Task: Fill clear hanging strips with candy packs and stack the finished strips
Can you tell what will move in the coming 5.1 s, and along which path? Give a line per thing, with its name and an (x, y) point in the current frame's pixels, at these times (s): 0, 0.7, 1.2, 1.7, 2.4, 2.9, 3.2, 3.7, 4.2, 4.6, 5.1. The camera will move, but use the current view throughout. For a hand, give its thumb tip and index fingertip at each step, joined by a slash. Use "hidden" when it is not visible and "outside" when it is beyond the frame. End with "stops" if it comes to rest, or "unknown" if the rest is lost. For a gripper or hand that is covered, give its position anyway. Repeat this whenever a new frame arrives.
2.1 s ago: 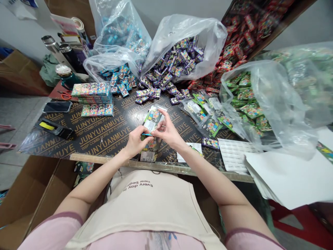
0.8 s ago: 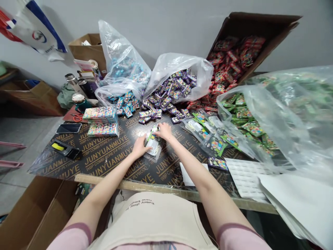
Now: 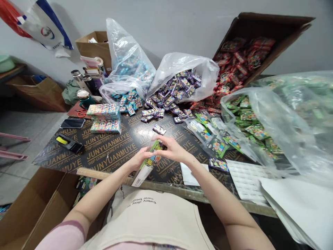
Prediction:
clear hanging strip with green header: (148, 164) (151, 157) (155, 150) (158, 164) (159, 169) (158, 167) (149, 150) (141, 153) stops
handful of blue candy packs: (130, 103) (130, 103) (130, 103) (130, 103) (130, 103) (130, 103) (130, 103) (130, 105) (140, 116) (142, 120) (146, 118)
left hand: (154, 154)/(159, 153) (149, 147)/(146, 154) (152, 154)/(152, 150) (151, 151)/(157, 153) (158, 156)/(158, 156) (155, 155)/(157, 155) (134, 142)/(133, 141) (118, 153)/(118, 150) (120, 148)/(119, 143) (110, 128)/(93, 118) (97, 108)/(94, 110)
right hand: (154, 152)/(152, 143) (153, 148)/(152, 143) (156, 157)/(156, 150) (166, 147)/(162, 145) (166, 154)/(164, 155) (169, 156)/(165, 153) (148, 132)/(145, 126) (122, 103)/(125, 93) (133, 117)/(130, 102) (130, 117)/(132, 113) unknown

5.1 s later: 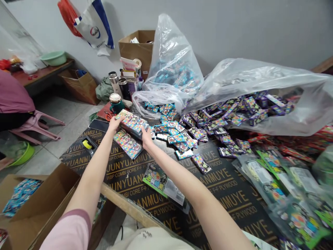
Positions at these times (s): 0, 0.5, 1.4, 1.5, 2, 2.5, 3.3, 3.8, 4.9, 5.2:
filled clear candy strip: (127, 144) (127, 144) (130, 137) stops
clear hanging strip with green header: (165, 187) (165, 187) (165, 187) (165, 187) (158, 187) (156, 193) (163, 196) (169, 202) (155, 193) (160, 194)
blue candy pack: hidden hidden (173, 163) (185, 172) (200, 197) (198, 200) (197, 216) (198, 222) hidden hidden
purple candy pack: (201, 164) (201, 164) (201, 164) (201, 164) (201, 164) (201, 164) (201, 164) (201, 164) (197, 185) (192, 192)
left hand: (125, 116)/(121, 117) (122, 116)/(117, 117) (134, 146)/(135, 138) (142, 150)/(142, 141) (174, 214)/(187, 191) (177, 214)/(184, 190) (178, 220)/(193, 194) (185, 228)/(195, 191) (174, 211)/(177, 195) (178, 211)/(187, 185)

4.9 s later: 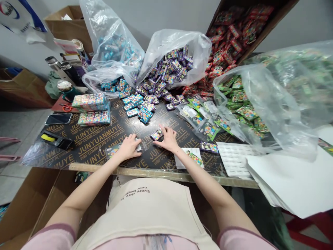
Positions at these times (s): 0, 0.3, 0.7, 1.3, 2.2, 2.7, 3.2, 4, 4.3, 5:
clear hanging strip with green header: (126, 150) (128, 147) (133, 144) (137, 145) (136, 143) (135, 144) (132, 144) (140, 144) (141, 147) (144, 147)
purple candy pack: (157, 135) (152, 139) (148, 141) hidden hidden hidden hidden hidden hidden hidden
red candy pack: hidden hidden hidden hidden hidden (174, 117) (155, 134) (154, 141) hidden hidden
left hand: (140, 154)/(141, 143) (142, 152)/(143, 132) (147, 152)/(145, 129) (149, 151)/(152, 135) (150, 151)/(152, 135) (153, 148)/(152, 131) (156, 135)/(153, 138) (143, 152)/(142, 130) (145, 153)/(147, 134) (146, 154)/(150, 140)
right hand: (157, 140)/(160, 124) (153, 146)/(151, 130) (150, 149)/(152, 130) (185, 91)/(198, 84) (184, 84)/(187, 83) (171, 121)/(171, 114) (155, 144)/(157, 124) (152, 151)/(157, 130) (192, 121)/(196, 116) unknown

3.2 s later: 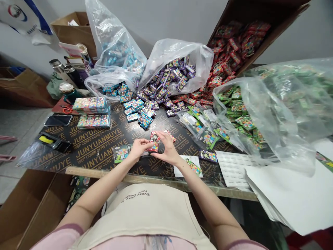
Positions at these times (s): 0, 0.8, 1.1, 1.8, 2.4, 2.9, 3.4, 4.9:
clear hanging strip with green header: (131, 151) (136, 150) (138, 153) (139, 155) (139, 154) (138, 154) (136, 154) (135, 152)
red candy pack: (154, 142) (153, 149) hidden hidden hidden hidden hidden hidden
handful of green candy packs: hidden hidden hidden hidden (234, 108) (200, 123) (189, 129) (187, 127)
green candy pack: hidden hidden hidden hidden hidden hidden (183, 141) (159, 149)
left hand: (154, 143)/(152, 145) (141, 158)/(141, 136) (143, 159)/(146, 141) (144, 160)/(148, 146) (144, 160)/(148, 146) (145, 160)/(148, 146) (145, 161)/(148, 147) (137, 161)/(141, 138)
right hand: (153, 151)/(156, 131) (150, 158)/(155, 137) (191, 130)/(195, 124) unknown

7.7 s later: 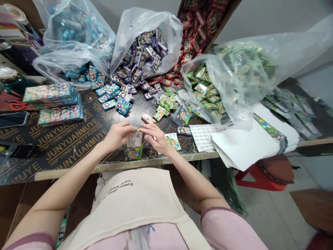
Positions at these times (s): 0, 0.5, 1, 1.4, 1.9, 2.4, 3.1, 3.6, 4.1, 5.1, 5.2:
clear hanging strip with green header: (134, 144) (135, 145) (134, 146) (129, 146) (130, 141) (115, 140) (118, 149) (121, 148) (122, 150) (69, 116) (55, 116)
left hand: (135, 132)/(136, 133) (134, 131)/(137, 133) (132, 132)/(133, 133) (129, 133)/(131, 133) (130, 131)/(126, 131) (128, 145)/(128, 139) (129, 138)/(131, 130) (128, 139)/(130, 137) (126, 137)/(128, 140) (78, 124)/(82, 116) (72, 121)/(76, 115)
right hand: (146, 135)/(142, 129) (172, 135)/(170, 137) (156, 126)/(158, 128) (129, 130)/(135, 129) (140, 122)/(139, 115) (174, 134)/(173, 135) (146, 133)/(149, 121) (136, 136)/(136, 133) (125, 135)/(132, 136) (142, 122)/(142, 120) (144, 126)/(143, 125)

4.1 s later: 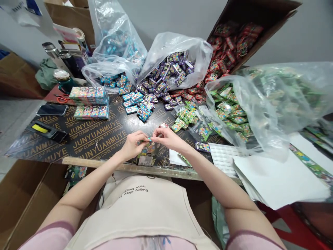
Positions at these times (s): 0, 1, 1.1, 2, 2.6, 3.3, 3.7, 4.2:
clear hanging strip with green header: (148, 151) (104, 113) (91, 111) stops
clear hanging strip with green header: (201, 130) (201, 130) (201, 130) (203, 129) (206, 126) (151, 133) (143, 144) (141, 148)
left hand: (148, 141)/(150, 143) (107, 122)/(111, 115) (100, 118)/(104, 113) (129, 130)/(129, 120) (133, 135)/(135, 127) (150, 149)/(157, 130) (144, 144)/(152, 138) (146, 142)/(148, 142)
right hand: (149, 139)/(154, 140) (162, 130)/(162, 128) (163, 134)/(162, 133) (196, 135)/(197, 134) (209, 124)/(208, 129) (173, 115)/(163, 120) (149, 141)/(154, 135) (149, 137)/(147, 127)

